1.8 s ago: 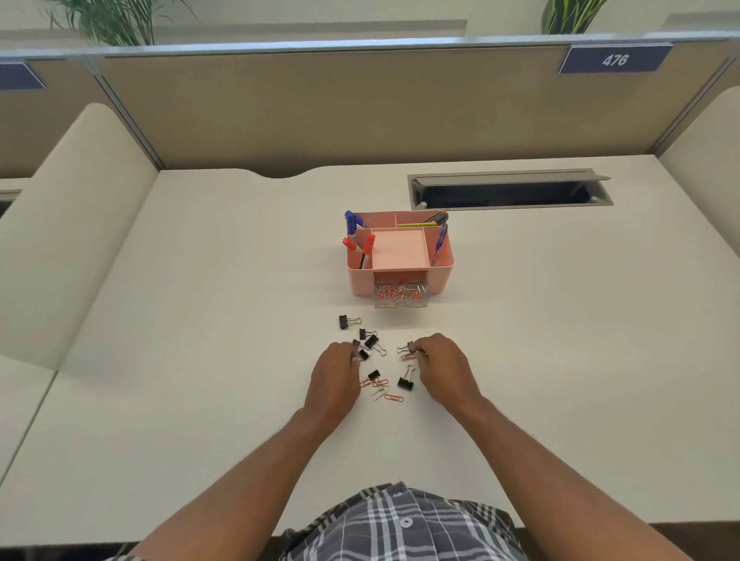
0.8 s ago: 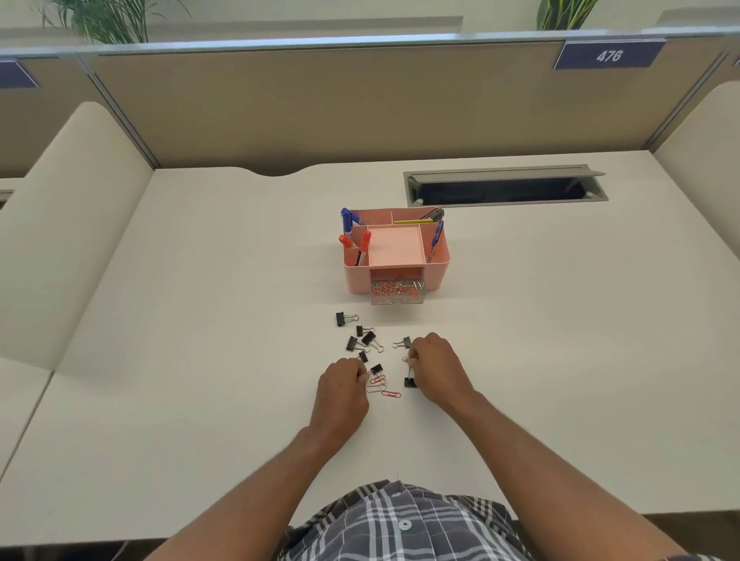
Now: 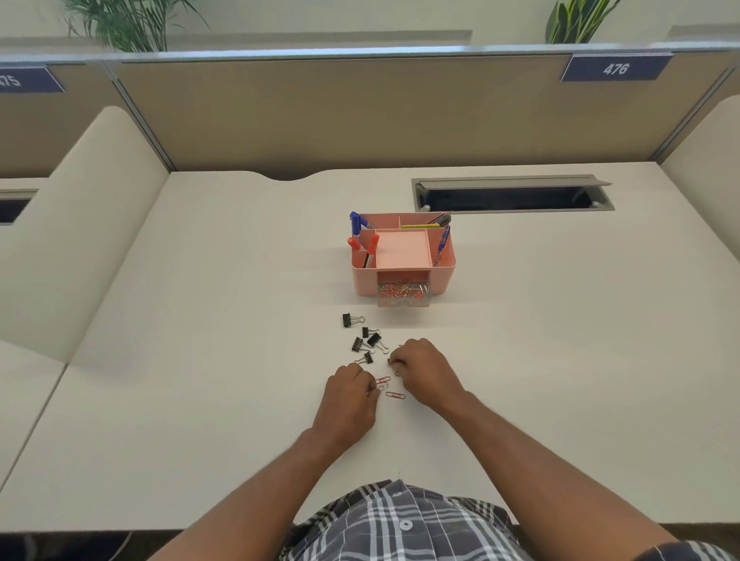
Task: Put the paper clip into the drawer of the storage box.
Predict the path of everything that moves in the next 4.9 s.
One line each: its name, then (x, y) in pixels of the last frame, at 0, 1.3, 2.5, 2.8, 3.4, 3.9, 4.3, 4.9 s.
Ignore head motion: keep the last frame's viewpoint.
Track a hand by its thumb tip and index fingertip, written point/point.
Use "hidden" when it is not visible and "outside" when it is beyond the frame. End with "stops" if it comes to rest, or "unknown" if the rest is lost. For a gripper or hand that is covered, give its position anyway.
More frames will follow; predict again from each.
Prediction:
red paper clip: hidden (390, 352) hidden hidden (406, 284) hidden hidden hidden
red paper clip: (379, 381) (385, 349) (370, 369) (371, 369) (394, 286) hidden hidden hidden
left hand: (373, 391)/(371, 392) (378, 351)/(382, 361) (363, 375)/(372, 363) (363, 375)/(371, 366) (381, 289)/(391, 291) (372, 362)/(379, 356) (376, 381)/(376, 383) (376, 363)/(378, 368)
right hand: (397, 362)/(390, 363) (401, 353)/(392, 350) (397, 370)/(402, 375) (401, 371)/(401, 372) (413, 280)/(410, 280) (412, 365)/(410, 358) (422, 364)/(421, 351) (418, 354)/(412, 355)

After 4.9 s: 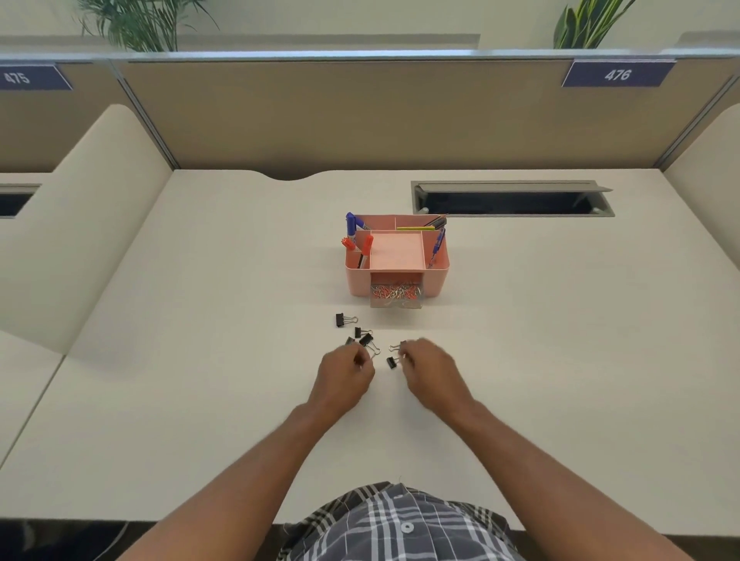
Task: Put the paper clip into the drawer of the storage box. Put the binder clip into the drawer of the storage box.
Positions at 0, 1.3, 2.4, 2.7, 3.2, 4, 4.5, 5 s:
clear upper drawer: (395, 296) (395, 296) (397, 274) stops
clear lower drawer: hidden hidden (396, 288) (396, 288) (391, 287) (396, 307) stops
large black binder clip: (341, 319) (341, 319) (341, 319) (341, 319) (341, 319) (347, 319) (353, 334) (385, 298)
small black binder clip: (358, 332) (358, 332) (358, 332) (358, 332) (358, 332) (358, 332) (373, 343) (401, 296)
left hand: (366, 363)/(367, 368) (343, 366)/(346, 343) (375, 279)/(361, 258) (364, 287)/(345, 268) (365, 350)/(368, 335) (340, 326)/(344, 308) (354, 337)/(354, 326) (386, 306)/(391, 289)
right hand: (408, 355)/(402, 356) (424, 364)/(401, 345) (417, 278)/(438, 267) (425, 288)/(445, 281) (405, 306)/(398, 286) (371, 333)/(370, 333) (372, 344)/(378, 347) (405, 296)/(404, 296)

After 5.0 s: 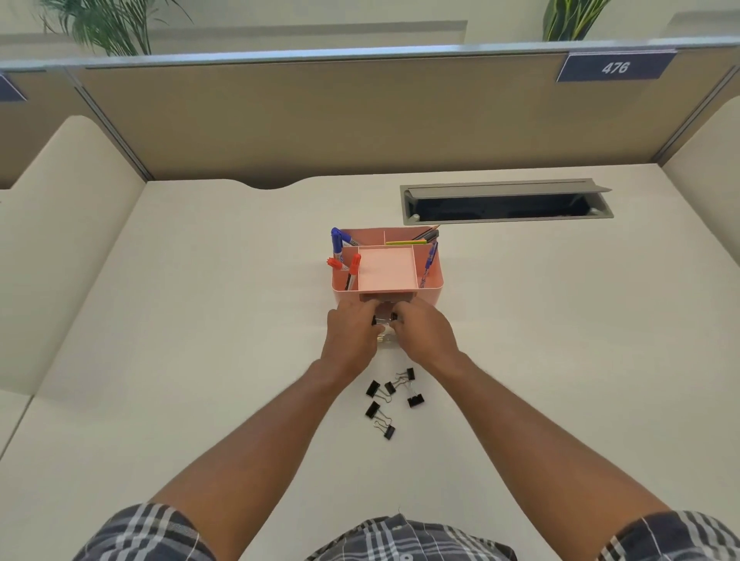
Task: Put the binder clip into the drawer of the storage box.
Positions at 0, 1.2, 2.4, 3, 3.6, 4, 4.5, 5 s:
black binder clip: (373, 389) (373, 318) (373, 321) (373, 321) (373, 321) (373, 321) (373, 321) hidden
black binder clip: (372, 409) (372, 409) (372, 409) (372, 409) (372, 409) (369, 401) (370, 358) (372, 319)
small black binder clip: (388, 433) (388, 433) (388, 433) (388, 433) (388, 433) (400, 435) (408, 420) (411, 355)
small black binder clip: (390, 387) (390, 387) (380, 374) (377, 329) (385, 326) stops
large black binder clip: (415, 400) (415, 400) (415, 378) (408, 328) (399, 319) stops
small black binder clip: (410, 374) (406, 318) (408, 327) stops
left hand: (377, 328)/(382, 310) (374, 326)/(370, 315) (364, 375)/(385, 358) (374, 335)/(372, 329) (362, 401)/(380, 377) (366, 410)/(372, 394) (370, 369)/(368, 354) (374, 326)/(369, 311)
right hand: (397, 317)/(396, 317) (414, 320)/(409, 317) (423, 381)/(423, 379) (409, 333)/(405, 325) (396, 388)/(401, 386) (408, 410)/(404, 408) (415, 401)/(410, 387) (408, 344)/(409, 341)

